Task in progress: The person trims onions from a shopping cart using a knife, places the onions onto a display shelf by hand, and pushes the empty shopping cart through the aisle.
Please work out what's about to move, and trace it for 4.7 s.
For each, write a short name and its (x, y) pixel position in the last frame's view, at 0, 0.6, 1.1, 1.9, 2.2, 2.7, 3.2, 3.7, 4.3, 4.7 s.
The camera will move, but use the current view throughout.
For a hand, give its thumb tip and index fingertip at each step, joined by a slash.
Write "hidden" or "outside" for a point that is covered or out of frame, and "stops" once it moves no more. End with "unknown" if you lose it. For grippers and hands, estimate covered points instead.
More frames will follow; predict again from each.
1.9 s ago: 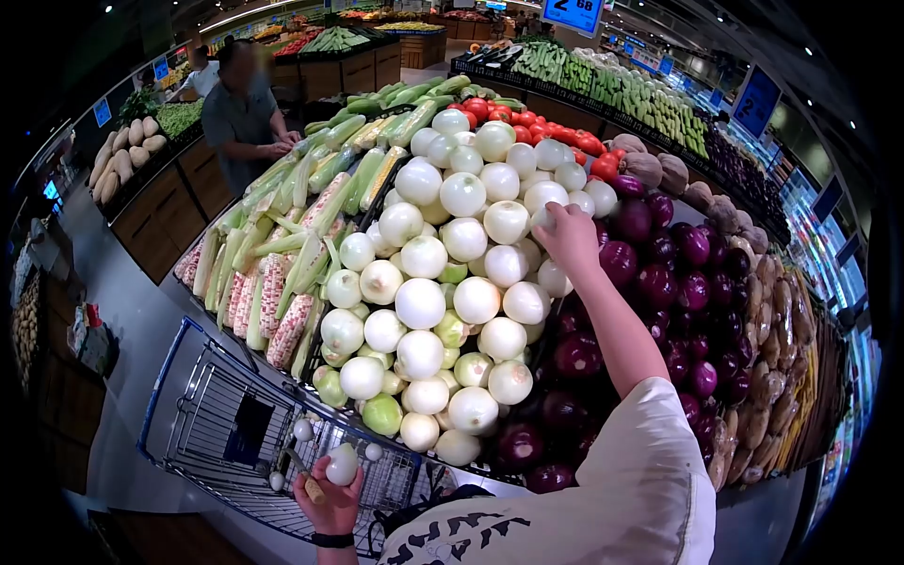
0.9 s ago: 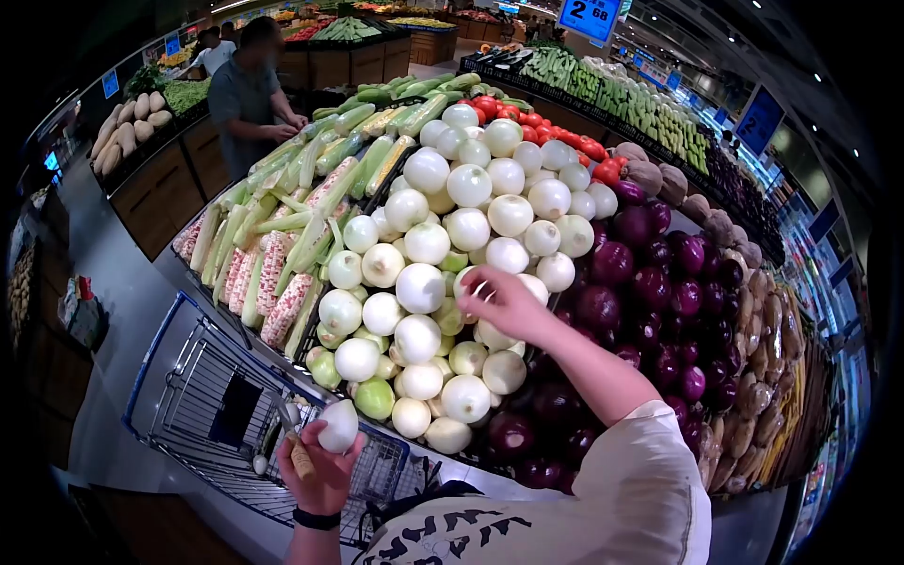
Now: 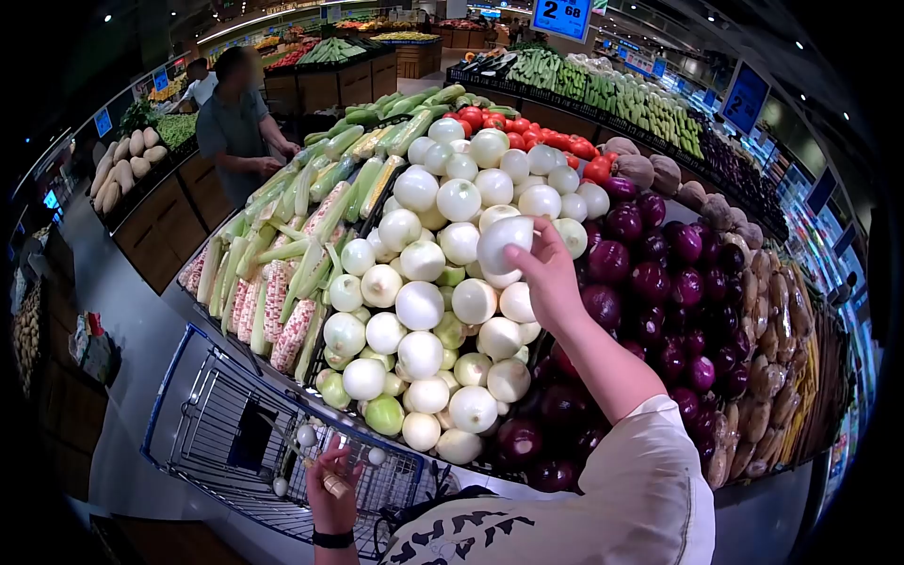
wooden-handled knife: (319, 472) (319, 485) (329, 484) (235, 550) (195, 543) (202, 471) (201, 469) (206, 470) (263, 536) (343, 552)
peeled white onion: (504, 244) (542, 160) (541, 160) hidden hidden hidden hidden hidden hidden hidden
large peeled white onion: (305, 435) (305, 435) (305, 435) (305, 435) (305, 435) (305, 435) (304, 431) (276, 448) outside outside
left hand: (314, 461)/(339, 455) (316, 475)/(337, 467) (325, 473)/(347, 468) (229, 543)/(244, 543) (192, 537)/(208, 539) (208, 472)/(207, 465) (213, 469)/(218, 471) (215, 472)/(215, 468) (264, 531)/(267, 527) (347, 545)/(350, 542)
right hand: (505, 250)/(518, 219) (538, 177)/(535, 152) (533, 175)/(536, 160) (312, 499)/(313, 485) (322, 532)/(321, 519) (301, 471)/(304, 461) (299, 443)/(307, 422) (291, 443)/(270, 440) outside/(323, 557) outside

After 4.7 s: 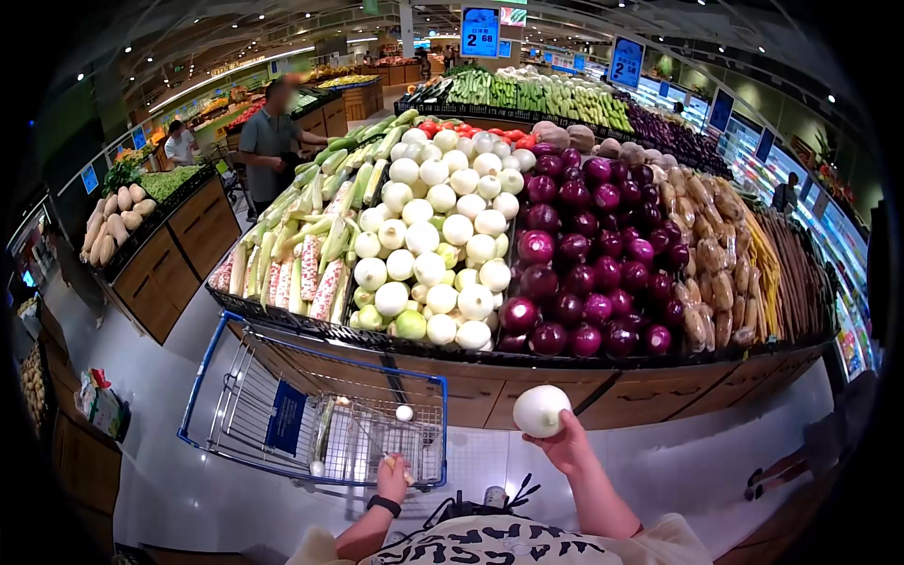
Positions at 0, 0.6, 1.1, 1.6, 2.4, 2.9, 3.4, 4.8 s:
blue-trimmed wire shopping cart: (325, 412) (324, 414) (317, 397) (320, 383) (323, 398) (323, 385) (324, 381) (299, 410)
wooden-handled knife: (397, 470) (388, 453) (365, 423) (368, 414) (367, 455) (374, 441) (373, 436) (274, 451)
large peeled white onion: (541, 411) (514, 264) (444, 131) (414, 134) (413, 134) (408, 134) (410, 130) hidden
left hand: (400, 459)/(401, 458) (386, 443)/(391, 442) (361, 412)/(373, 417) (362, 406)/(379, 411) (360, 447)/(371, 447) (368, 433)/(378, 434) (365, 424)/(377, 431) (285, 436)/(287, 450)
right hand: (563, 410)/(542, 395) (524, 267)/(518, 252) (438, 130)/(451, 119) (414, 132)/(429, 124) (419, 134)/(422, 121) (411, 142)/(408, 126) (404, 133)/(408, 118) (316, 475)/(312, 474)

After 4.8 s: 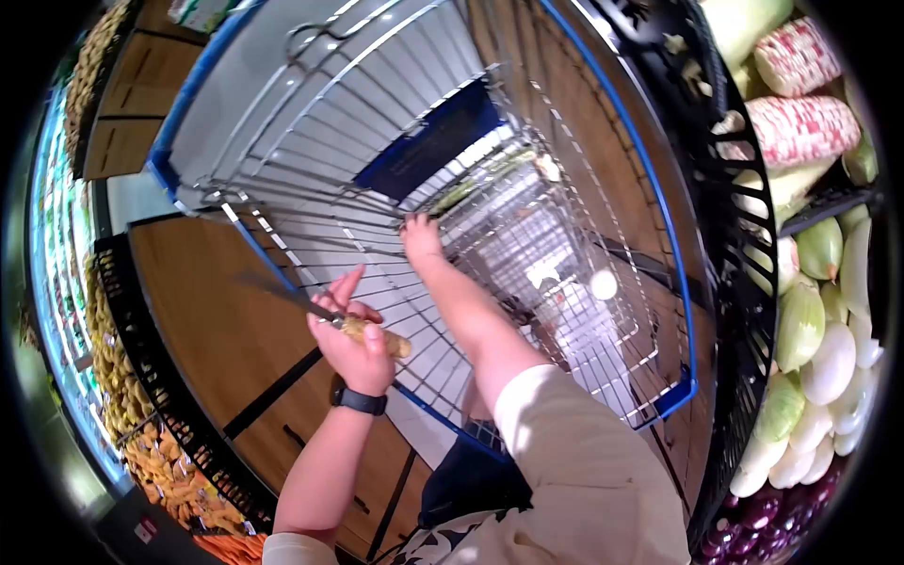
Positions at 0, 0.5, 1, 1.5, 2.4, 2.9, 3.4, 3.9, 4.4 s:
blue-trimmed wire shopping cart: (452, 212) (452, 212) (496, 216) (474, 224) (472, 148) stops
wooden-handled knife: (332, 316) (345, 311) (357, 305) (368, 310) outside hidden hidden hidden hidden
oval peeled white onion: (414, 226) (570, 297) (585, 311) (573, 322) outside hidden hidden hidden hidden
small peeled white onion: (603, 284) (603, 284) (590, 290) (569, 296) outside hidden hidden hidden hidden
left hand: (376, 320)/(368, 298) (385, 315)/(369, 282) (385, 308)/(372, 290) (378, 304)/(366, 284) outside unknown
right hand: (410, 239)/(406, 227) (555, 305)/(579, 284) (575, 294)/(586, 273) (582, 308)/(575, 276) unknown

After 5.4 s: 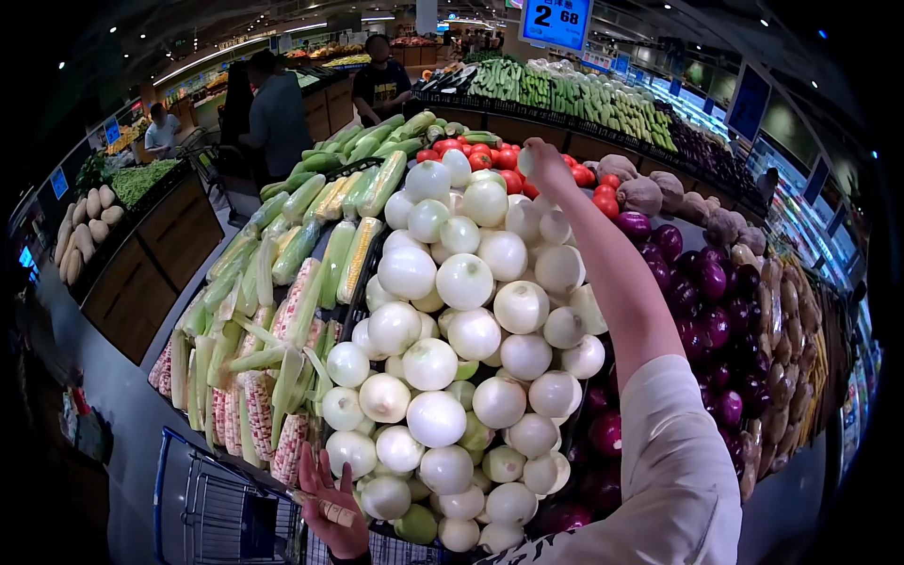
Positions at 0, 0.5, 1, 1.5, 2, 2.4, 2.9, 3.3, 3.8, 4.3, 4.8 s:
blue-trimmed wire shopping cart: (254, 516) (254, 516) (254, 516) (254, 516) (308, 562) (301, 564) outside outside outside outside outside
wooden-handled knife: (308, 500) (304, 502) (320, 488) (510, 549) outside outside hidden hidden hidden hidden hidden
small peeled white onion: (531, 161) (524, 182) hidden hidden hidden hidden hidden hidden hidden hidden hidden
left hand: (302, 498)/(302, 449) (308, 502)/(316, 459) (326, 488)/(359, 449) outside outside outside outside outside outside outside outside
right hand: (529, 173)/(526, 144) (532, 196)/(532, 186) (445, 355)/(448, 340) outside outside outside unknown

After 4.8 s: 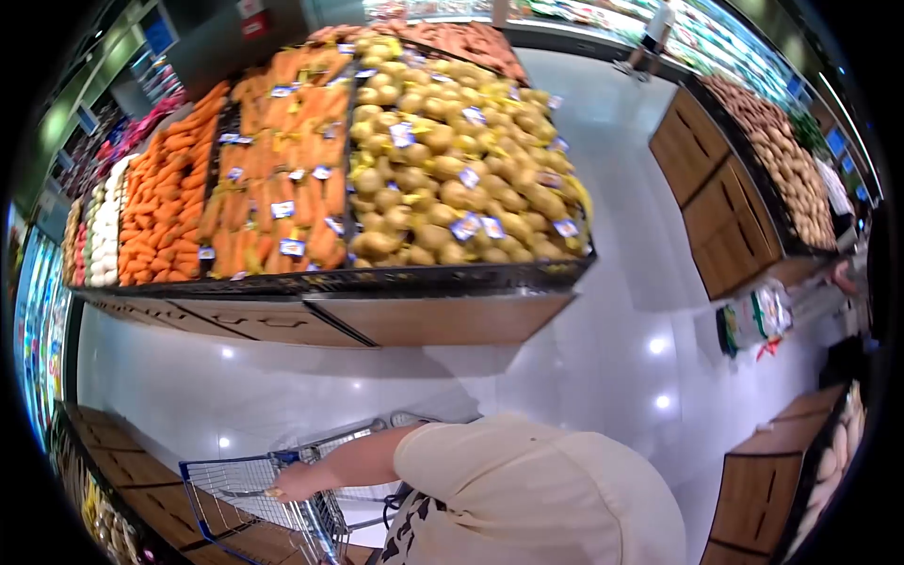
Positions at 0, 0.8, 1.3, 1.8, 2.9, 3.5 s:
blue-trimmed wire shopping cart: (268, 501) (392, 554) (503, 548) (611, 527) (720, 439) (760, 426)
wooden-handled knife: (257, 493) (443, 528) (574, 532) (662, 520) (715, 493) (732, 482)
left hand: (344, 558)/(322, 558) outside outside outside (651, 497)/(635, 496) (709, 432)/(700, 418)
right hand: (280, 502)/(291, 492) (464, 541)/(464, 520) (590, 545)/(586, 532) (672, 535)/(662, 529) (705, 514)/(699, 515) (723, 493)/(715, 497)

